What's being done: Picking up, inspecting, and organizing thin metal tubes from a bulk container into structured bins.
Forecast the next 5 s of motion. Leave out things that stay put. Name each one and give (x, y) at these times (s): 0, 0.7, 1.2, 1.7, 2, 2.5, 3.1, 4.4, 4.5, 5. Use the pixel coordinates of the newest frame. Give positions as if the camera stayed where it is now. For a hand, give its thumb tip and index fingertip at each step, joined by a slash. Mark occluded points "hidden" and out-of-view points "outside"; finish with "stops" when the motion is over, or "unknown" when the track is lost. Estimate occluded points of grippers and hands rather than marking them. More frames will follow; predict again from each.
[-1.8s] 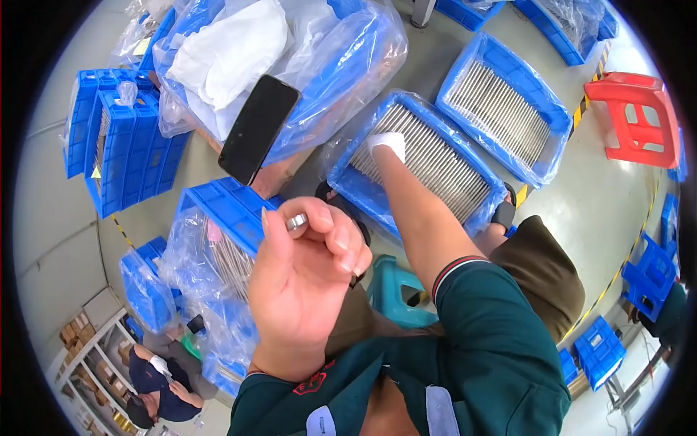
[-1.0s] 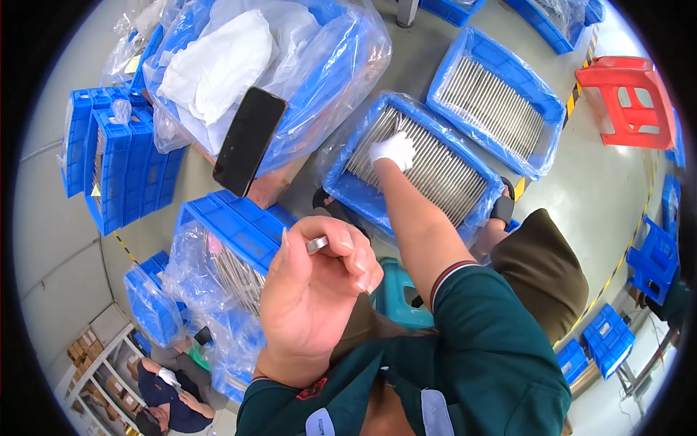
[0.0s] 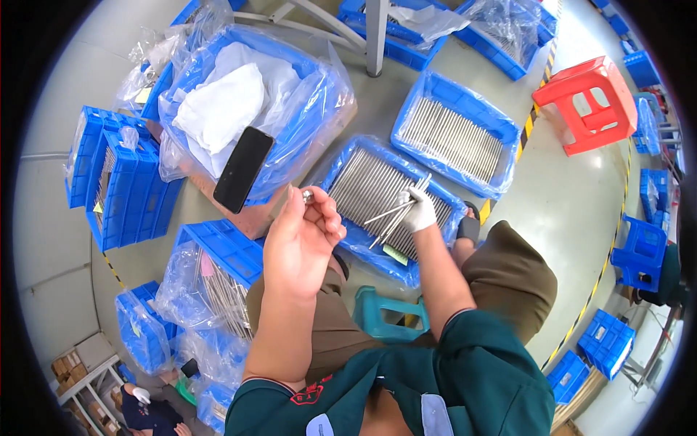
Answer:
bunch of thin metal tubes: (401, 209) (466, 218) (401, 182) (420, 200) (438, 201) (453, 190) (481, 172) (445, 188) (441, 193) (456, 191)
left hand: (288, 190)/(319, 199) (366, 193)/(389, 205) (329, 167)/(354, 174) (335, 162)/(358, 172) (378, 172)/(396, 178) (407, 185)/(423, 187) (431, 203)/(438, 212) (365, 162)/(380, 178) (342, 154)/(362, 163) (421, 189)/(436, 190)
right hand: (411, 187)/(410, 191) (483, 176)/(470, 199) (401, 215)/(406, 215) (427, 230)/(430, 229) (436, 225)/(437, 229) (442, 217)/(439, 212) (464, 192)/(464, 187) (448, 213)/(449, 213) (442, 223)/(444, 221) (445, 210)/(443, 208)

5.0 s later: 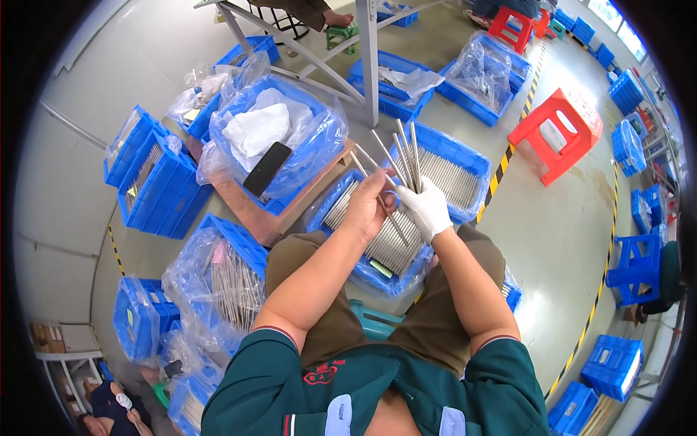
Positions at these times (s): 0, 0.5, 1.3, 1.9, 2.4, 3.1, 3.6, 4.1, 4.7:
bunch of thin metal tubes: (407, 174) (407, 175) (430, 182) (401, 197) (386, 186) (397, 191) (405, 198) (413, 201) (397, 209)
left hand: (381, 171)/(393, 174) (390, 180)/(400, 184) (415, 214)/(417, 229) (401, 205)/(411, 219) (343, 153)/(357, 160) (393, 180)/(402, 183) (392, 184)/(399, 204) (408, 197)/(413, 216) (391, 196)/(403, 214)
right hand: (400, 187)/(402, 191) (398, 186)/(399, 188) (423, 157)/(425, 166) (391, 183)/(395, 190) (400, 195)/(401, 201) (403, 187)/(401, 194) (413, 169)/(422, 182) (417, 162)/(418, 169) (397, 178)/(399, 189)

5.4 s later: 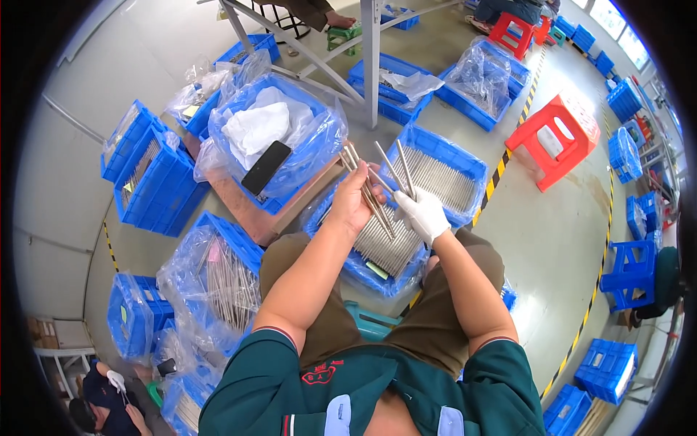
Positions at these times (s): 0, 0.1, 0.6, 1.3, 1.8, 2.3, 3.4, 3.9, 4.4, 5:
bunch of thin metal tubes: (372, 194) (374, 197) (372, 201) (386, 198) (384, 192) (409, 234) (364, 195) (377, 203) (380, 205) (411, 237)
left hand: (360, 162)/(376, 168) (366, 165)/(380, 172) (369, 172)/(375, 179) (387, 178)/(397, 182) (391, 176)/(396, 186) (422, 229)/(418, 242) (351, 158)/(368, 166) (374, 169)/(388, 177) (386, 178)/(394, 190) (422, 218)/(423, 236)
right hand: (398, 194)/(396, 202) (398, 193)/(396, 200) (401, 192)/(396, 201) (401, 192)/(399, 199) (414, 177)/(413, 187) (456, 153)/(453, 160) (400, 200)/(397, 212) (397, 197)/(392, 190) (409, 178)/(405, 184) (454, 152)/(449, 161)

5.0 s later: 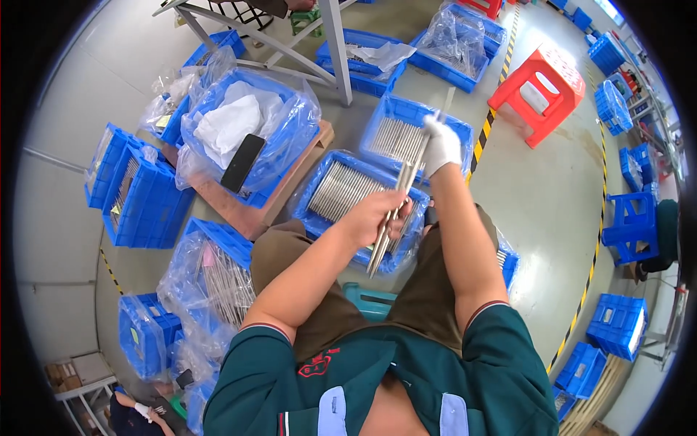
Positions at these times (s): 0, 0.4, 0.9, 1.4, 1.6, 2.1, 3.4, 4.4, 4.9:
bunch of thin metal tubes: (394, 211) (370, 198) (352, 191) (340, 182) (350, 184) (353, 192) (344, 181) (376, 216) (364, 207)
left hand: (402, 191)/(406, 209) (364, 168)/(377, 187) (346, 156)/(360, 166) (319, 144)/(338, 149) (336, 149)/(353, 154) (357, 160)/(369, 166) (342, 151)/(355, 154) (387, 195)/(392, 209) (363, 178)/(376, 192)
right hand: (427, 117)/(424, 127) (393, 139)/(396, 156) (372, 157)/(381, 166) (369, 183)/(360, 171) (367, 176)/(362, 160) (366, 169)/(359, 155) (359, 175)/(356, 188) (433, 103)/(426, 118) (368, 164)/(378, 193)

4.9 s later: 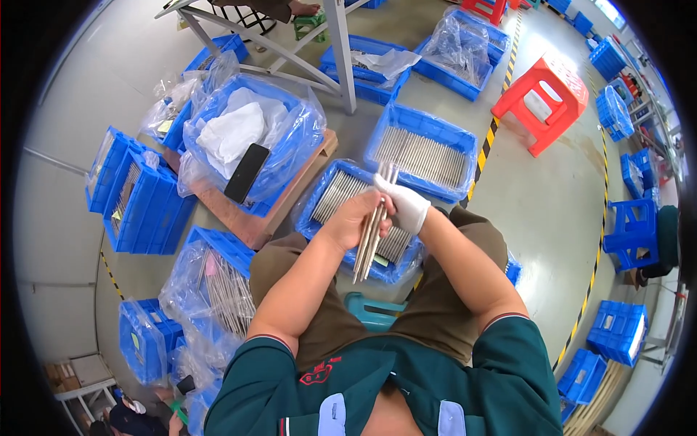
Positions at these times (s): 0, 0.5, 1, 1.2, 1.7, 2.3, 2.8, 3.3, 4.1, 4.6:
small metal ring gauge: hidden hidden (341, 187) (339, 187) (338, 185) (339, 186) (339, 186) (333, 182) (313, 172) (312, 175)
bunch of thin metal tubes: (375, 221) (432, 146) (398, 148) (402, 156) (399, 151) (395, 153) (395, 153) hidden hidden hidden
left hand: (375, 192)/(387, 206) (363, 184)/(371, 195) (339, 182)/(351, 193) (339, 185)/(350, 191) (335, 178)/(349, 195) (335, 179)/(350, 196) (335, 178)/(350, 196) (327, 172)/(344, 194) (299, 162)/(321, 173) (296, 167)/(320, 177)
right hand: (379, 177)/(389, 206) (437, 121)/(430, 131) (399, 130)/(396, 136) (397, 148)/(396, 151) (407, 151)/(410, 152) (398, 151)/(403, 153) (389, 151)/(392, 154) (394, 152)/(398, 156) (399, 247)/(403, 250) (396, 245)/(402, 247)

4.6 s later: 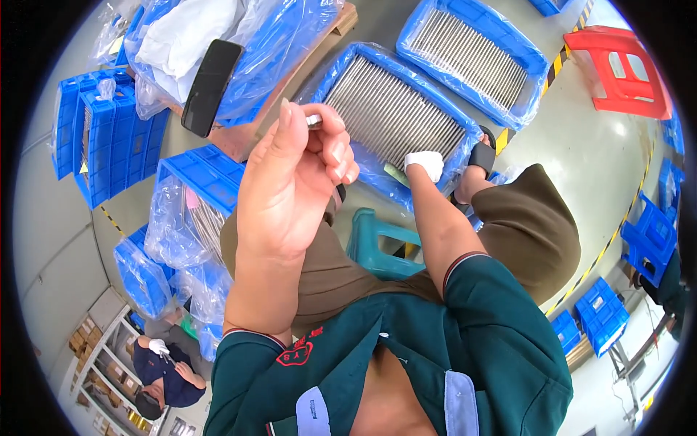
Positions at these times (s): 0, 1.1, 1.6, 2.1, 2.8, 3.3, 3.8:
small metal ring gauge: (314, 121) (293, 136) (324, 110) hidden hidden hidden hidden
bunch of thin metal tubes: hidden (438, 144) (445, 150) (463, 113) (487, 113) (479, 106) (488, 112)
left hand: (277, 107)/(332, 125) (252, 119)/(310, 141) (297, 91)/(342, 114) (313, 55)/(346, 68) (436, 91)/(454, 101) (427, 87)/(443, 92) (432, 93)/(449, 101)
right hand: (422, 157)/(429, 160) (425, 156)/(430, 159) (437, 144)/(432, 156) (450, 145)/(447, 146) (471, 136)/(465, 134) (461, 135)/(457, 133) (465, 141)/(462, 139)

